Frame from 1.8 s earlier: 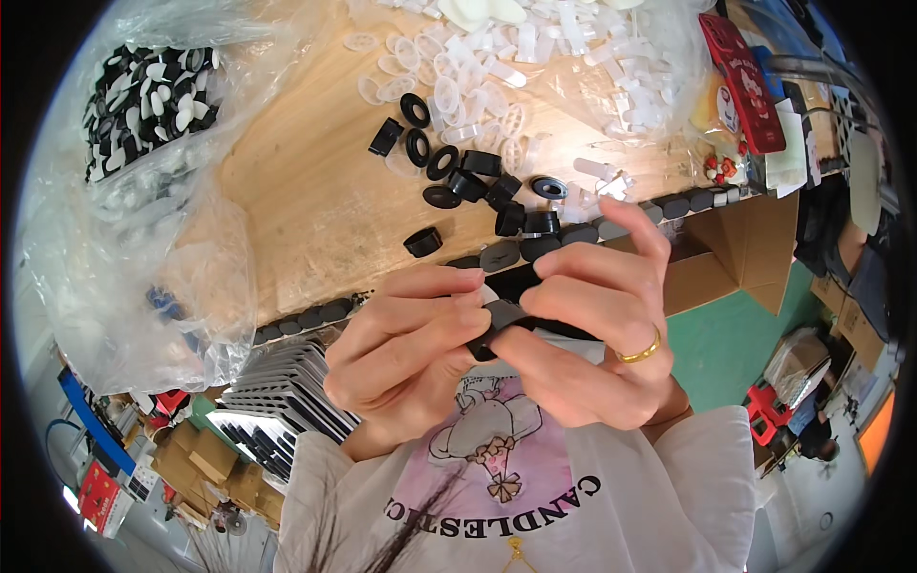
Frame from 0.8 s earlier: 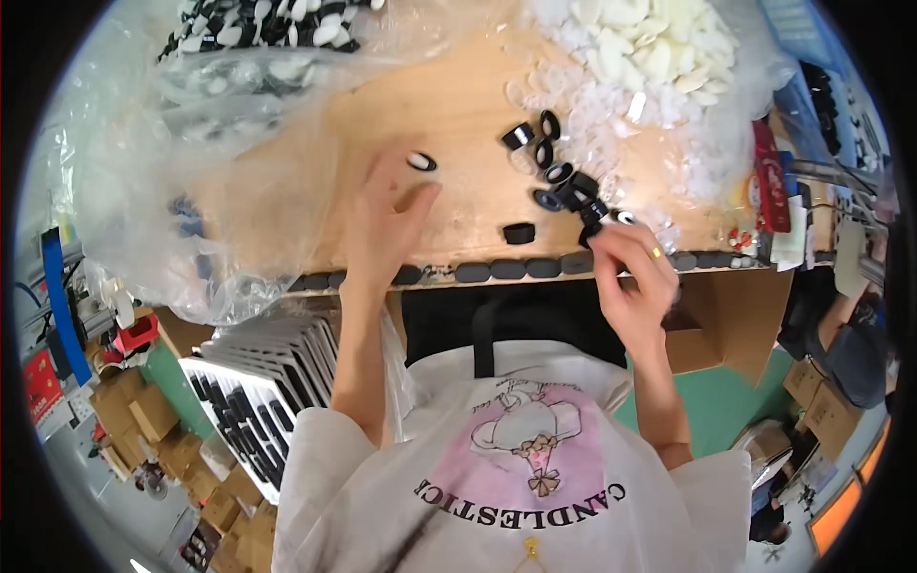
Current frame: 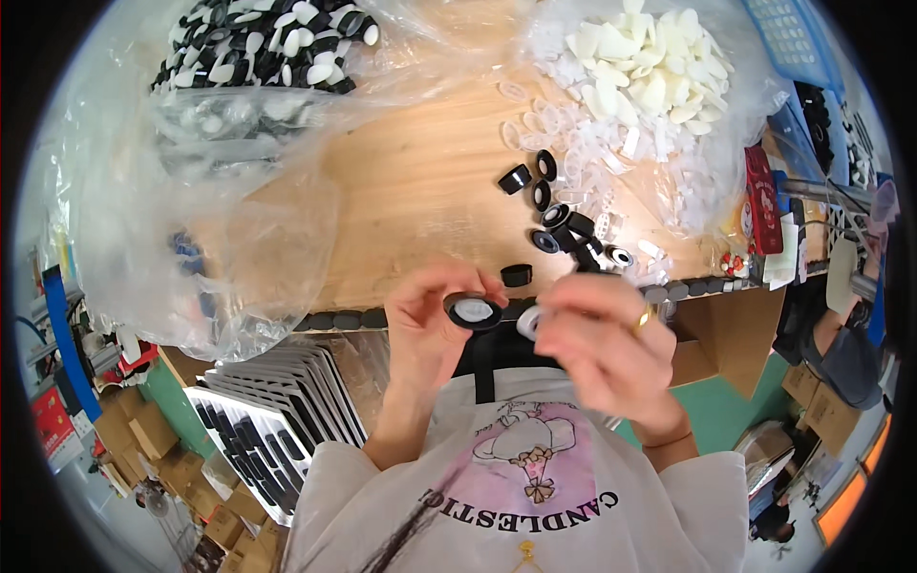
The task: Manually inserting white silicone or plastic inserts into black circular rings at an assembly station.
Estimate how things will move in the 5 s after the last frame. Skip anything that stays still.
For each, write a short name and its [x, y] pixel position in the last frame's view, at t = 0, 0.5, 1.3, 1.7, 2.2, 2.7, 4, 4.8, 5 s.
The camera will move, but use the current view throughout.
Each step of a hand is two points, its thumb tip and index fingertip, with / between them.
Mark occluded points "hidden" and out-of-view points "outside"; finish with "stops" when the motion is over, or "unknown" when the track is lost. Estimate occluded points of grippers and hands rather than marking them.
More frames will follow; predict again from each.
black oval ring with white tip fitted: [471, 309] [513, 356] [534, 352] [555, 323] [557, 353] [564, 330] hidden hidden hidden
white perforated oval disc: [530, 322] [575, 363] [582, 366] hidden hidden hidden hidden hidden hidden
black oval ring: [514, 179] [514, 179] [514, 179] [514, 179] [514, 179] [514, 179] [550, 209] [551, 213] [540, 227]
left hand: [470, 328]/[464, 277] [515, 382]/[506, 333] [518, 354]/[523, 326] [538, 354]/[549, 327] [540, 372]/[563, 368] [514, 339]/[538, 332] [594, 221]/[596, 198] [550, 200]/[568, 169] [525, 207]/[540, 172]
right hand: [549, 329]/[548, 324] [560, 379]/[541, 374] [582, 386]/[611, 351] [559, 368]/[573, 351] [568, 372]/[582, 348] [593, 287]/[601, 223] [616, 228]/[626, 205] [622, 249]/[638, 222] [617, 256]/[633, 237]

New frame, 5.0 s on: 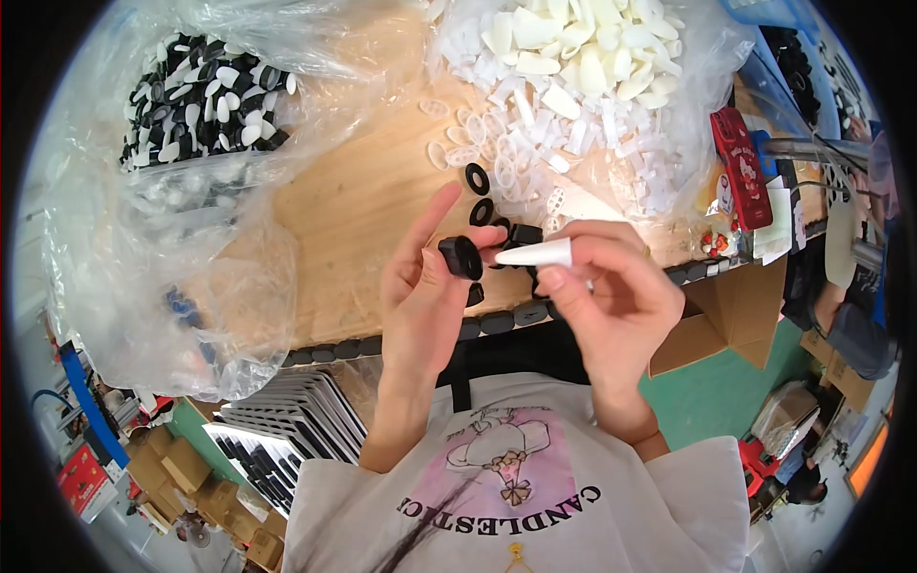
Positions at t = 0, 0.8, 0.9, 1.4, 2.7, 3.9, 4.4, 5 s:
black oval ring: [460, 258] [466, 298] [466, 300] [470, 300] [476, 309] [513, 311] [499, 333] [501, 330]
white tongue-shaped insert: [536, 254] [493, 309] [492, 311] [494, 293] [504, 321] [525, 312] [502, 334] [509, 331]
left hand: [434, 245]/[462, 194] [437, 322]/[434, 259] [437, 324]/[433, 263] [457, 314]/[452, 272] [476, 327]/[466, 280] [482, 320]/[459, 270] [484, 317]/[474, 294] [484, 317]/[485, 297]
right hand: [544, 277]/[558, 255] [498, 320]/[523, 313] [497, 320]/[520, 314] [496, 312]/[517, 289] [518, 318]/[535, 317] [507, 334]/[599, 280] [509, 345]/[544, 321] [516, 338]/[522, 325]

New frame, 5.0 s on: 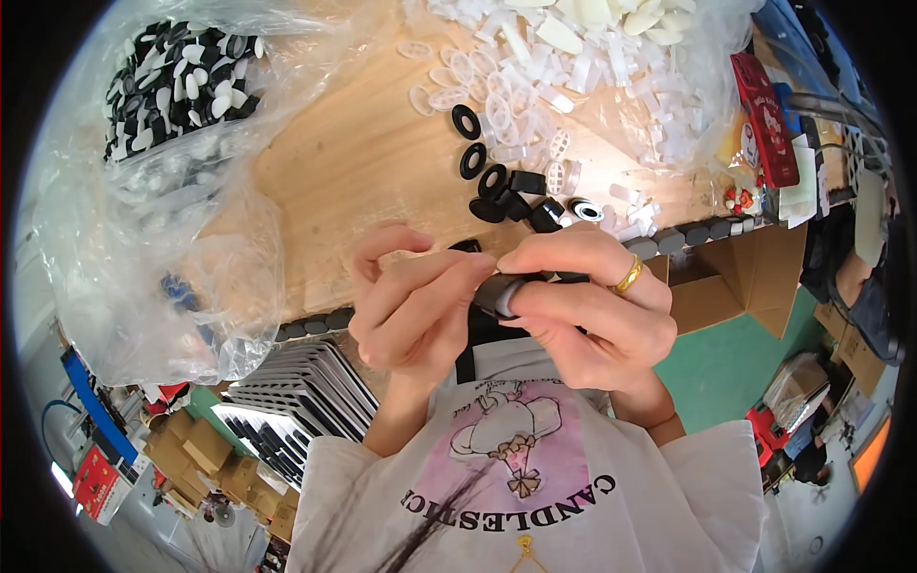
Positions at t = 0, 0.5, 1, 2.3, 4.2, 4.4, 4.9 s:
black oval ring: [496, 295] [500, 308] [493, 256] [531, 309] [490, 324] [490, 335] [199, 148]
white tongue-shaped insert: [506, 297] [501, 306] [491, 256] hidden [490, 279] [497, 287] [192, 118]
left hand: [478, 279]/[477, 256] [456, 283]/[472, 258] [489, 281]/[476, 237] [525, 326]/[516, 278] [462, 319]/[478, 314] [467, 334]/[477, 336] [183, 170]/[175, 148]
right hand: [514, 305]/[519, 290] [515, 318]/[542, 273] [566, 239]/[571, 213] [545, 338]/[553, 306] [503, 335]/[520, 289] [507, 349]/[516, 307] [588, 78]/[595, 31]

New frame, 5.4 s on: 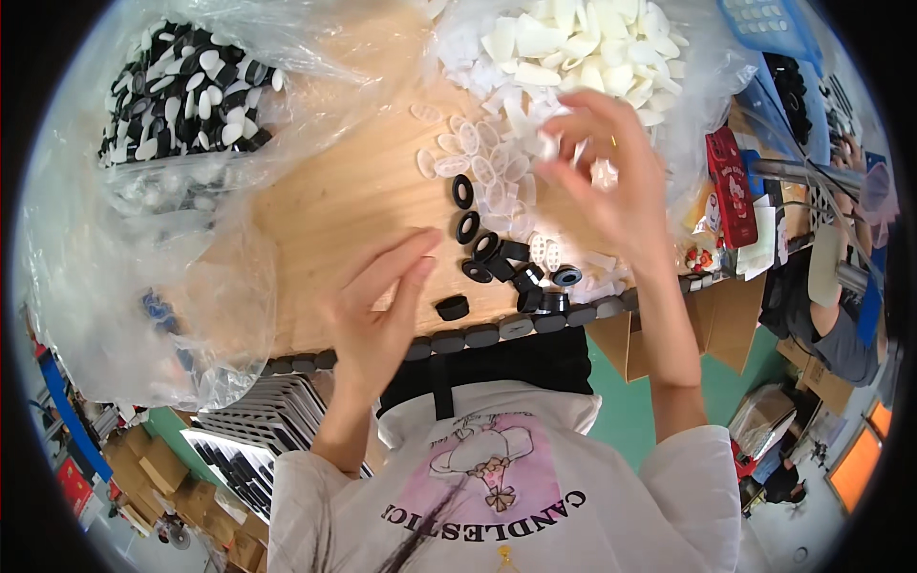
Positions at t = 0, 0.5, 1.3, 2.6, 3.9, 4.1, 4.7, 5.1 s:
black oval ring: [453, 307] [453, 307] [453, 307] hidden [455, 307] [463, 320] [469, 356] [480, 357]
white tongue-shaped insert: [550, 146] [514, 300] [505, 274] [492, 324] [522, 274] [496, 308] [485, 357] [495, 353]
left hand: [428, 261]/[431, 239] [498, 313]/[501, 290] [484, 290]/[477, 272] [493, 335]/[494, 312] [455, 322]/[450, 304] [475, 330]/[457, 303] [485, 368]/[460, 333] [474, 378]/[460, 343]
right hand: [544, 164]/[549, 115] [526, 316]/[528, 308] [526, 286]/[591, 230] [527, 332]/[516, 335] [532, 288]/[536, 270] [509, 320]/[521, 308] [509, 357]/[512, 358] [514, 353]/[518, 353]

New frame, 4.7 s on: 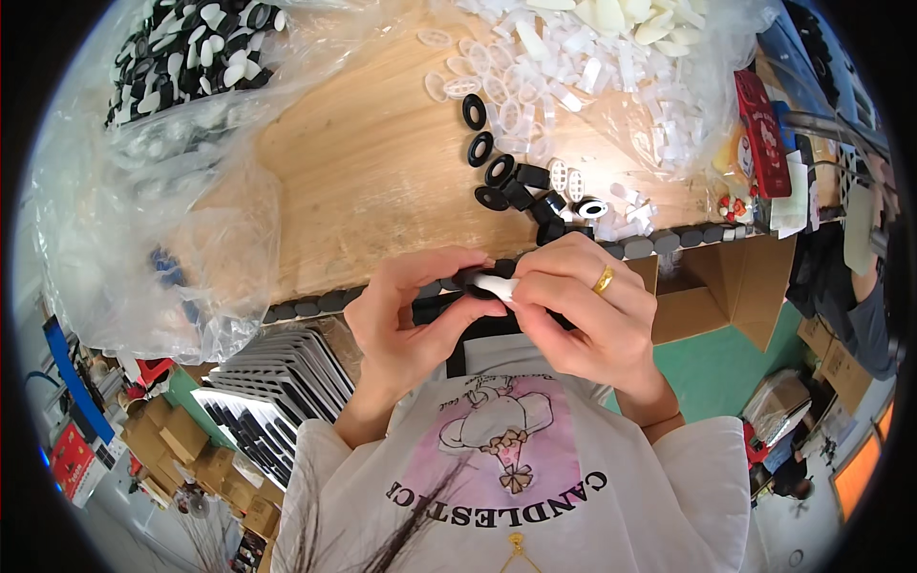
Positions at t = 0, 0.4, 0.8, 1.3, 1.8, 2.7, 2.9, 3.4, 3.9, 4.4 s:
black oval ring: [476, 282] [484, 281] [464, 295] [472, 292] [537, 276] [526, 257] [540, 253] [498, 297] [499, 300] [510, 278]
white tongue-shaped insert: [496, 286] [507, 280] [493, 304] [497, 299] [549, 271] [526, 258] [512, 259] [507, 298] [504, 301] [512, 274]
left hand: [497, 304]/[468, 260] [482, 312]/[466, 269] [451, 309]/[455, 267] [468, 306]/[462, 261] [512, 293]/[501, 264] [481, 275]/[479, 254] [473, 277]/[467, 256] [479, 290]/[474, 276] [487, 284]/[484, 273] [479, 274]/[470, 219]
right hand: [524, 290]/[527, 286] [530, 284]/[533, 278] [512, 305]/[530, 306] [517, 307]/[528, 298] [541, 312]/[550, 263] [518, 283]/[543, 256] [520, 283]/[574, 231] [510, 316]/[541, 257] [517, 332]/[568, 293] [527, 299]/[529, 269]

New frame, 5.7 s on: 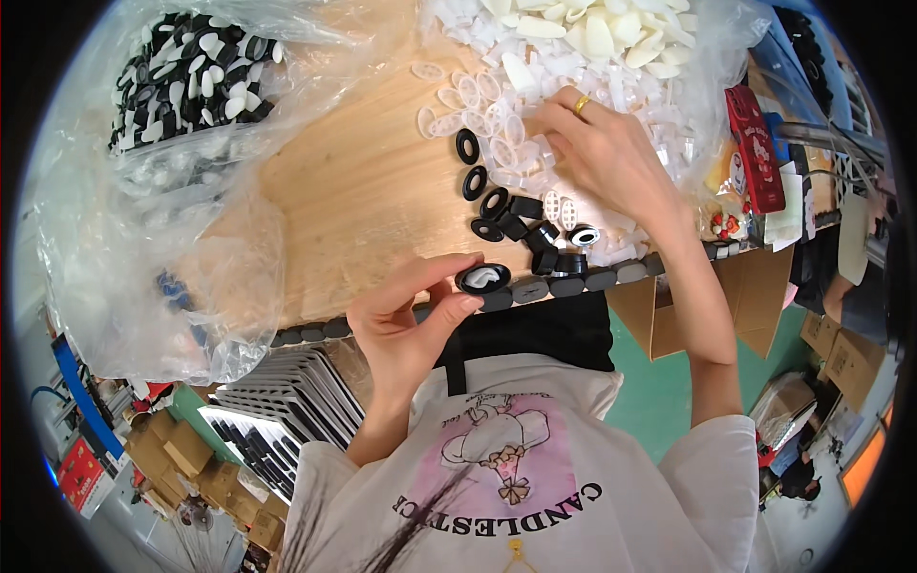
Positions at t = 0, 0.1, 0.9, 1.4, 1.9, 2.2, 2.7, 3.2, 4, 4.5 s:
black oval ring: [483, 278] [475, 272] [480, 292] [508, 330] [510, 335] [514, 335] [522, 341] [516, 338] [524, 341] [544, 345]
white tongue-shaped insert: [483, 278] [475, 270] [480, 291] [510, 325] [512, 331] [513, 328] hidden hidden hidden [540, 344]
translucent white plastic strip: hidden hidden hidden [552, 338] [544, 344] [545, 322] [535, 334] [521, 336] [534, 338] [564, 334]
left hand: [480, 306]/[468, 263] [469, 299]/[457, 258] [475, 308]/[456, 266] [510, 348]/[492, 301] [514, 350]/[500, 304] [498, 344]/[489, 306] [515, 358]/[504, 318] [517, 353]/[502, 313] [519, 357]/[503, 316] [533, 364]/[522, 323]
right hand: [562, 140]/[541, 123] [563, 132]/[541, 113] [577, 136]/[562, 123] [553, 336]/[564, 353] [545, 359]/[560, 346] [551, 329]/[563, 321] [556, 324]/[555, 342] [551, 348]/[550, 337] [551, 332]/[554, 341] [568, 327]/[578, 340]

